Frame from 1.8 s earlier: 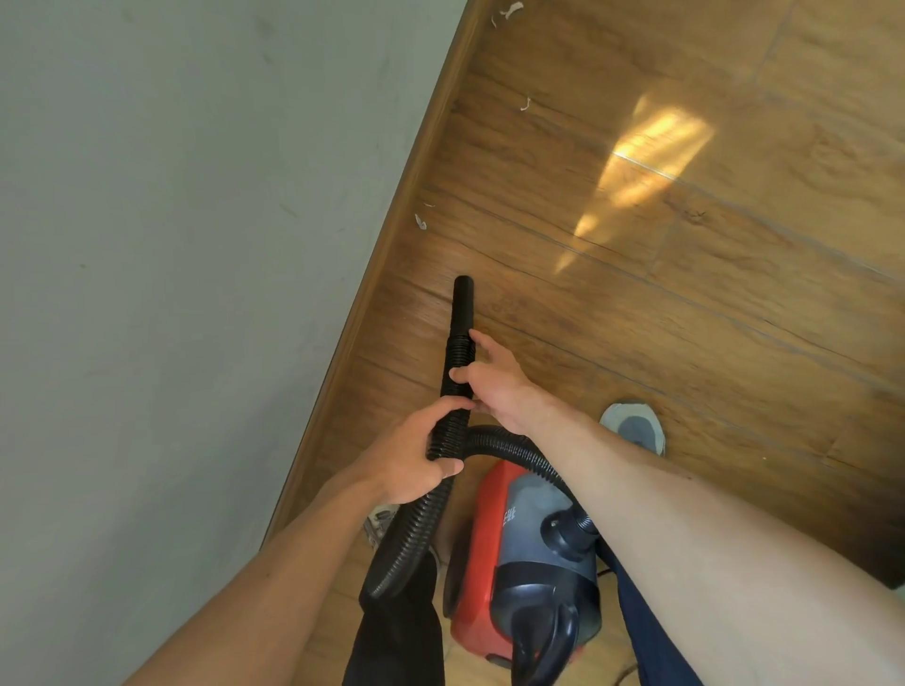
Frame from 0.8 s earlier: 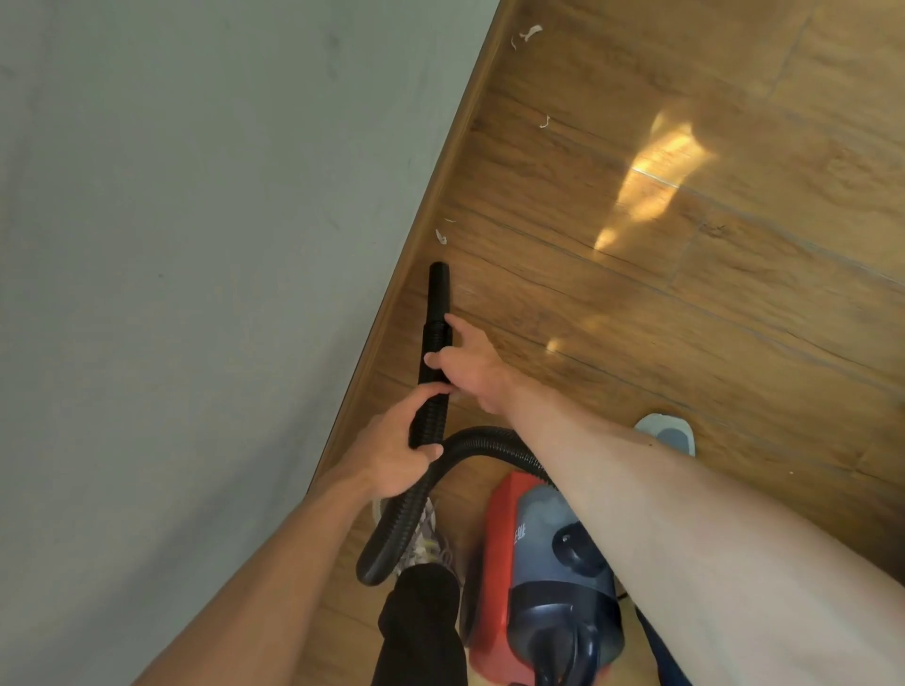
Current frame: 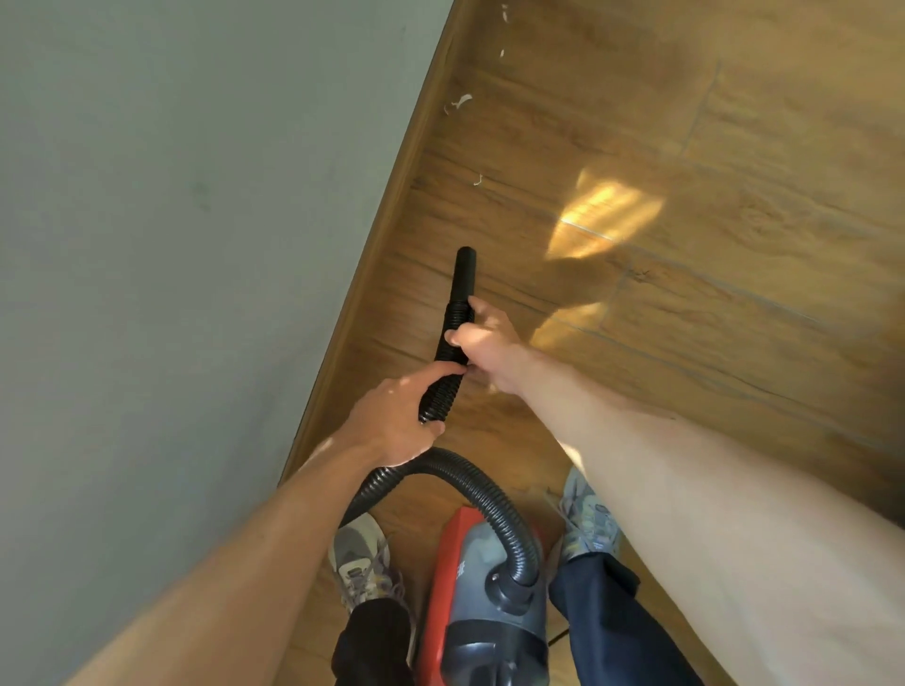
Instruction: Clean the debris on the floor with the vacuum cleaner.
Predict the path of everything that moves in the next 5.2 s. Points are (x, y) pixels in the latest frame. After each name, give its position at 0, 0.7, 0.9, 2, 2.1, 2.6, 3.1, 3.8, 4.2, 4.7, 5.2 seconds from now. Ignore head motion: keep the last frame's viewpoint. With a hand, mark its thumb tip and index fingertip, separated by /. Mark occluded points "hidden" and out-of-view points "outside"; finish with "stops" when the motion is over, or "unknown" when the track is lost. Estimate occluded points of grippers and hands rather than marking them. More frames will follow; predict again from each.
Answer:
black vacuum hose with nozzle: (441, 396) (512, 354) (488, 343) (490, 230) (483, 218) (484, 186) (512, 152) (517, 100) (517, 84) (593, 34) outside
left hand: (444, 423)/(467, 362) (534, 392)/(561, 324) (496, 376)/(527, 312) (501, 243)/(516, 193) (494, 230)/(508, 181) (499, 193)/(507, 148) (521, 164)/(536, 107) (529, 100)/(539, 51) (534, 87)/(541, 39) (619, 24)/outside outside
right hand: (448, 337)/(470, 296) (513, 294)/(524, 250) (492, 286)/(498, 256) (480, 186)/(487, 157) (469, 174)/(477, 145) (464, 140)/(479, 114) (507, 116)/(506, 83) (516, 55)/(511, 28) (513, 31)/(505, 5) outside outside

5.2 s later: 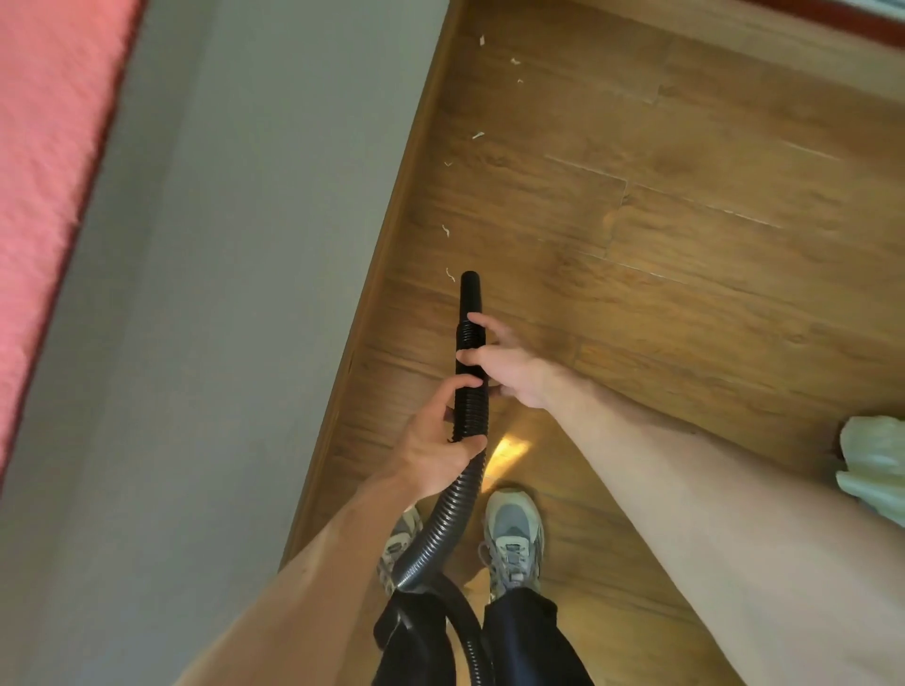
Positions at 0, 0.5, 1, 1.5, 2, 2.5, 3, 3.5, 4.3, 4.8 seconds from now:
black vacuum hose with nozzle: (471, 413) (456, 395) (478, 360) (458, 339) (442, 314) (472, 286) (479, 259) (517, 236) (557, 165) (561, 136)
left hand: (484, 441)/(485, 383) (469, 416)/(469, 365) (492, 378)/(489, 330) (472, 355)/(467, 310) (462, 321)/(446, 282) (488, 300)/(477, 258) (497, 267)/(484, 227) (536, 243)/(525, 202) (581, 172)/(575, 120) (587, 134)/(577, 92)
right hand: (457, 357)/(466, 314) (446, 349)/(452, 313) (465, 316)/(459, 283) (447, 294)/(439, 264) (428, 274)/(414, 241) (458, 249)/(447, 219) (458, 220)/(447, 191) (499, 203)/(490, 172) (534, 133)/(531, 98) (539, 106)/(531, 78)

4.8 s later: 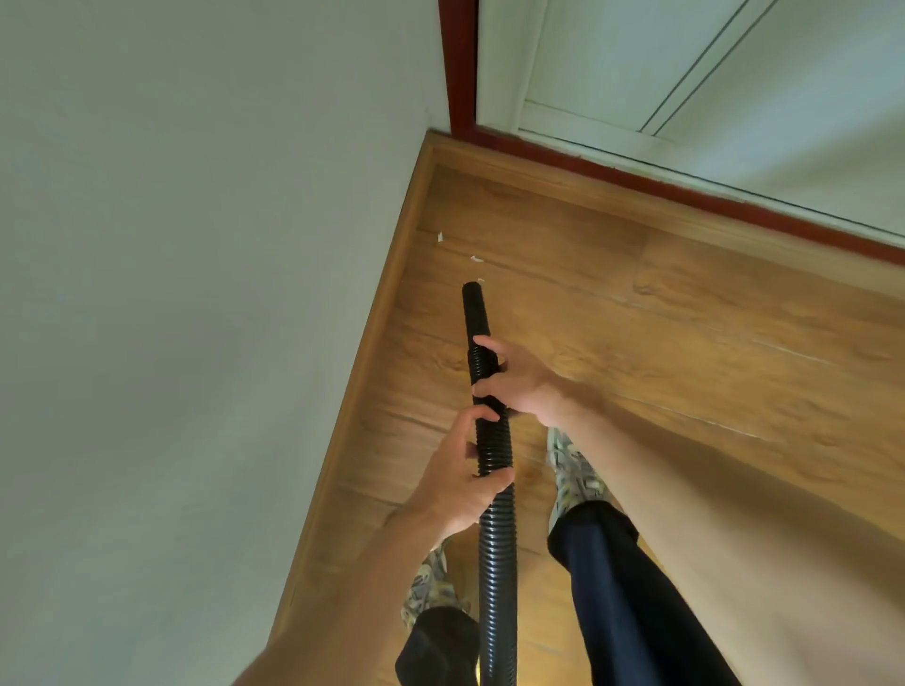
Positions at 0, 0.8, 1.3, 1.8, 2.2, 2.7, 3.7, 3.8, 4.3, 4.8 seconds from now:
black vacuum hose with nozzle: (493, 446) (488, 367) (482, 324) (518, 302) (475, 298) (487, 330) (453, 405) (454, 393) (426, 444) (395, 514)
left hand: (514, 472)/(505, 421) (506, 382)/(494, 340) (500, 335)/(487, 292) (536, 314)/(527, 271) (493, 307)/(480, 266) (507, 337)/(489, 300) (475, 420)/(451, 378) (473, 404)/(450, 364) (441, 464)/(423, 422) (417, 537)/(401, 489)
right hand: (476, 388)/(474, 335) (466, 324)/(456, 280) (461, 281)/(450, 239) (498, 261)/(490, 217) (454, 256)/(448, 213) (461, 295)/(449, 252) (428, 369)/(415, 321) (427, 354)/(418, 306) (402, 408)/(395, 357) (376, 469)/(386, 410)

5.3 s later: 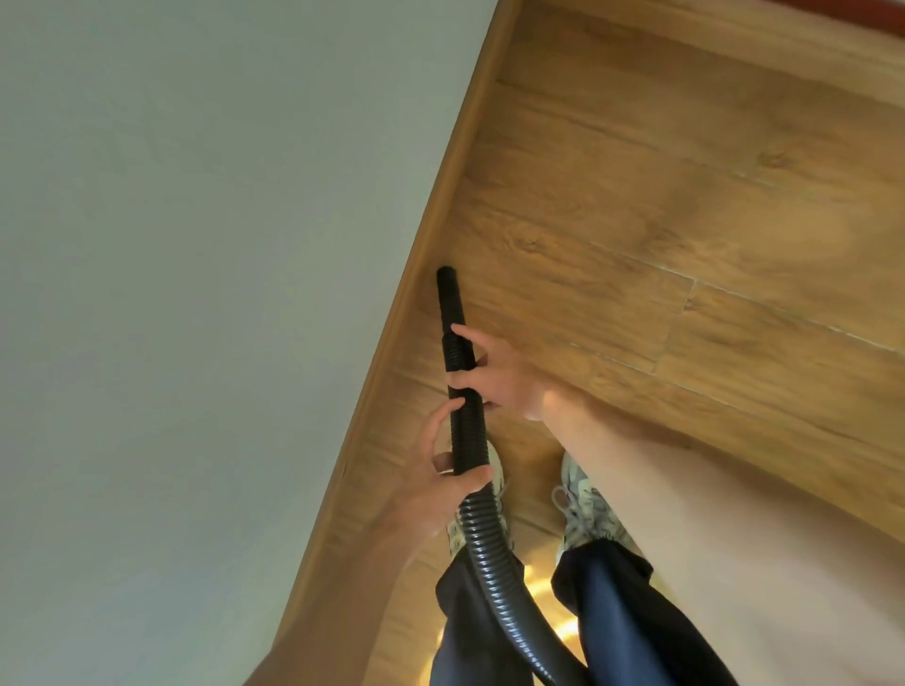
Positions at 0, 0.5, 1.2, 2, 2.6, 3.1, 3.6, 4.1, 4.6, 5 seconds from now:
black vacuum hose with nozzle: (470, 437) (440, 475) (414, 561) (382, 572) (442, 615) (399, 630) (454, 661) outside outside outside
left hand: (498, 476)/(477, 401) (463, 515)/(441, 438) (435, 605)/(422, 530) (401, 614)/(385, 538) (456, 666)/(453, 592) (423, 671)/(396, 597) outside/(463, 627) outside/(441, 669) outside/(358, 668) outside
right hand: (449, 380)/(452, 326) (421, 418)/(425, 360) (407, 496)/(415, 437) (370, 511)/(382, 445) (447, 539)/(468, 483) (375, 566)/(379, 500) (450, 580)/(460, 515) (436, 620)/(454, 556) (341, 625)/(351, 558) (382, 663)/(398, 598)

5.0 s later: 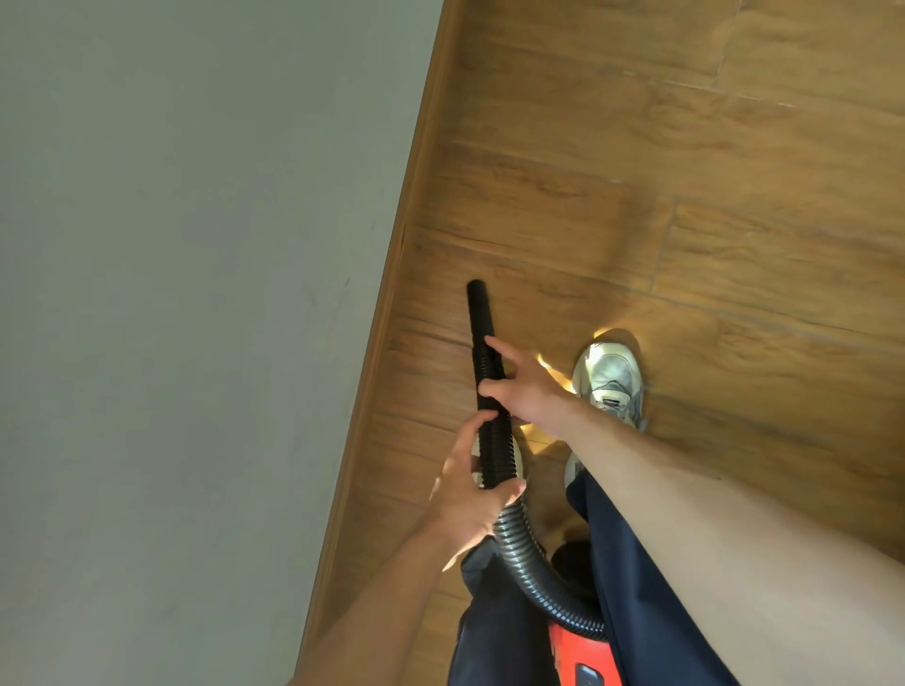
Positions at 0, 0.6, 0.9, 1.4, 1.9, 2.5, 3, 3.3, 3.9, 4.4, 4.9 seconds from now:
black vacuum hose with nozzle: (496, 450) (474, 507) (461, 522) (453, 563) (405, 651) (452, 656) outside outside outside outside outside
left hand: (528, 483)/(504, 409) (498, 543)/(472, 468) (483, 553)/(445, 481) (472, 601)/(448, 532) outside/(400, 626) outside/(454, 624) outside/(400, 667) outside outside outside outside
right hand: (481, 386)/(484, 335) (448, 446)/(448, 389) (432, 466)/(425, 408) (439, 498)/(439, 441) (379, 581)/(380, 519) (443, 579)/(442, 521) (386, 628)/(384, 567) (372, 662)/(370, 597) outside/(429, 628) outside/(364, 668) outside/(409, 657)

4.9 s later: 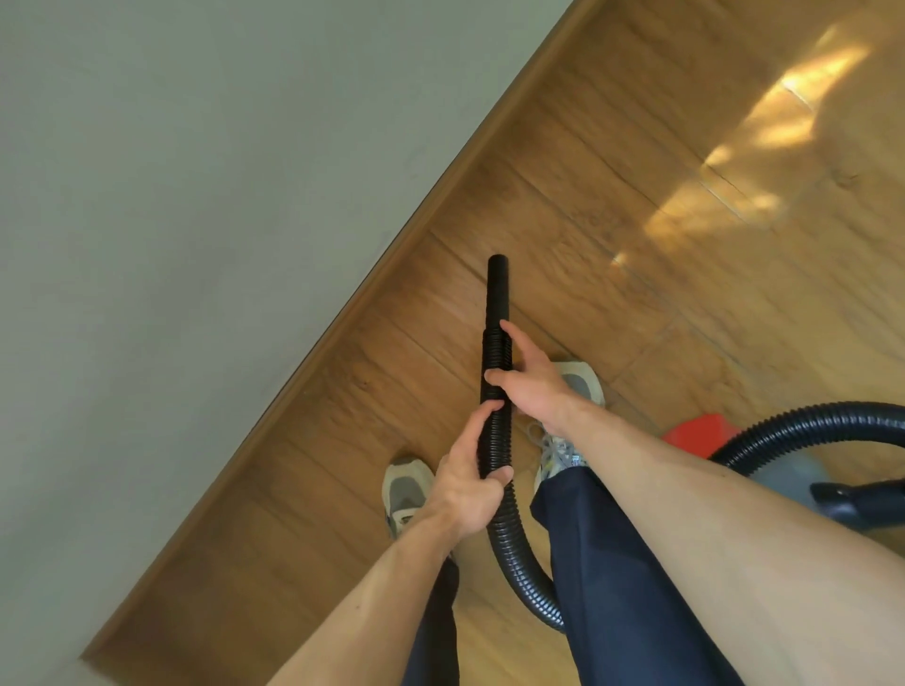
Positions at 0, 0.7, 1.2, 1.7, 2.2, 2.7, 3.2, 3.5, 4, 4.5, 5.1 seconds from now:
black vacuum hose with nozzle: (495, 441) (393, 484) (375, 532) (380, 552) (317, 564) (295, 597) (324, 565) (274, 579) (289, 606) (335, 600) (261, 631)
left hand: (508, 466)/(509, 393) (405, 519)/(391, 450) (380, 570)/(388, 501) (388, 585)/(392, 517) (328, 593)/(320, 533) (305, 628)/(295, 562) (328, 594)/(333, 533) (283, 610)/(270, 555) (298, 637)/(292, 577) (329, 635)/(347, 573) (264, 662)/(258, 607)
right hand: (487, 372)/(499, 319) (379, 425)/(386, 368) (384, 465)/(404, 411) (390, 483)/(413, 431) (313, 501)/(328, 445) (285, 529)/(294, 476) (337, 495)/(356, 443) (278, 514)/(294, 457) (289, 537)/(296, 482) (353, 530)/(375, 478) (261, 571)/(276, 512)

